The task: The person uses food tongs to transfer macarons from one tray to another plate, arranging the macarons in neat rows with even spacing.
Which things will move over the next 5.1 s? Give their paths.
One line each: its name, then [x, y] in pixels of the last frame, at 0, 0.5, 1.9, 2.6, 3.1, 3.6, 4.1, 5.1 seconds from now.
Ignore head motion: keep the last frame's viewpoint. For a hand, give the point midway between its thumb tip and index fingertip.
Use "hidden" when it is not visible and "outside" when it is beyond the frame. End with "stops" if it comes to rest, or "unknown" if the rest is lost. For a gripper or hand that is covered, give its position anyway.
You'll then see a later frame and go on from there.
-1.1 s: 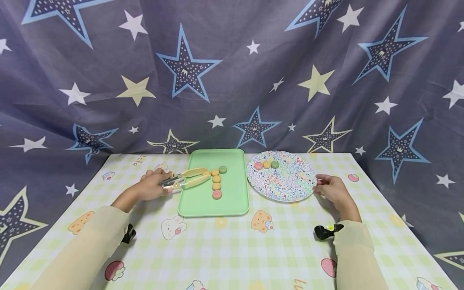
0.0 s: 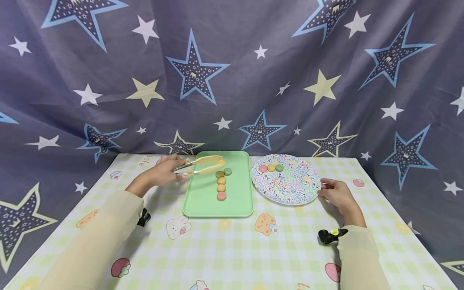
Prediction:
yellow-tipped food tongs: [199, 166] [217, 167] [245, 173] [228, 168] [206, 170] [196, 174] [197, 177] [199, 178]
orange macaron: [220, 162] [240, 163] [263, 173] stops
left hand: [182, 167] [201, 167] [228, 173] [212, 169] [189, 170] [178, 175] [179, 176] [182, 177]

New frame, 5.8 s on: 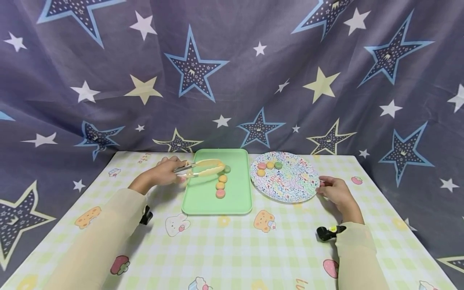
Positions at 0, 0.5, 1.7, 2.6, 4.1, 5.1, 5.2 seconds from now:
yellow-tipped food tongs: [199, 168] [208, 166] [241, 168] [253, 170] [243, 164] [214, 165] [210, 165]
orange macaron: [221, 167] [229, 163] [262, 167] [271, 171] stops
left hand: [182, 169] [191, 166] [222, 168] [234, 169] [225, 164] [196, 165] [194, 166]

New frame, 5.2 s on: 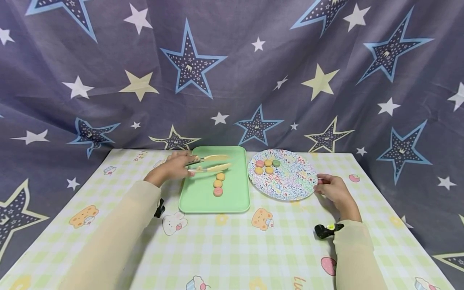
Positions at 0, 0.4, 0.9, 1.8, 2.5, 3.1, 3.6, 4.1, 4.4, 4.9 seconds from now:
yellow-tipped food tongs: [207, 164] [201, 165] [202, 167] [202, 168] [208, 163] [223, 162] [239, 163] [254, 165] [258, 167] [262, 168]
green macaron: [224, 168] [224, 168] [224, 168] [224, 166] [230, 160] [245, 159] [261, 161] [276, 164] [280, 167] [282, 168]
left hand: [191, 164] [185, 165] [185, 167] [186, 167] [191, 163] [206, 162] [221, 162] [234, 164] [240, 166] [243, 166]

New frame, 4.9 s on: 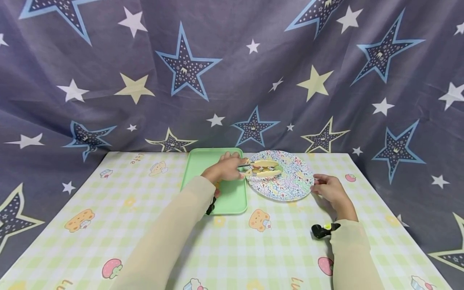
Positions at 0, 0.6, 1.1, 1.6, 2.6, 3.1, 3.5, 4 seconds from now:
yellow-tipped food tongs: [259, 169] [259, 169] [258, 169] [253, 167] [224, 172] [208, 182] [200, 186] [195, 191]
left hand: [240, 167] [241, 167] [240, 167] [236, 165] [208, 171] [194, 182] [185, 187] [179, 192]

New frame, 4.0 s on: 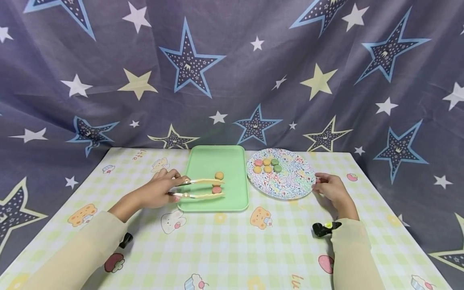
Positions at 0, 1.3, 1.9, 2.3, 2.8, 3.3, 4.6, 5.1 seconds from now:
yellow-tipped food tongs: [197, 188] [192, 192] [194, 192] [195, 187] [204, 180] [214, 177] [237, 172] [240, 173]
pink macaron: [217, 190] [217, 190] [218, 191] [221, 187] [230, 180] [240, 176] [258, 172] [259, 174]
left hand: [181, 189] [175, 190] [176, 190] [179, 186] [187, 180] [198, 175] [219, 170] [221, 170]

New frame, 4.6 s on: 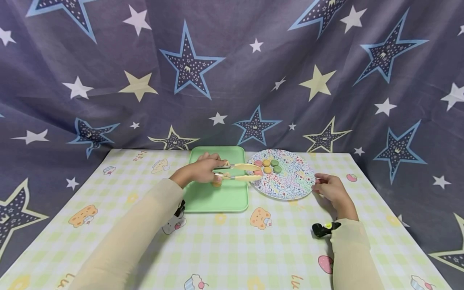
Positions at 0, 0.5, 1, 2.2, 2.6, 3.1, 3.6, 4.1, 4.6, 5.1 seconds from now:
yellow-tipped food tongs: [237, 172] [239, 174] [239, 174] [211, 172] [202, 178] [193, 181] [192, 182] [193, 183] [193, 181] [198, 172]
orange macaron: [216, 182] [216, 182] [216, 182] [216, 182] [216, 182] [216, 182] [216, 182] [217, 182] [217, 179] [223, 171]
left hand: [219, 170] [221, 171] [221, 172] [195, 171] [185, 177] [177, 180] [174, 181] [175, 182] [175, 179] [181, 171]

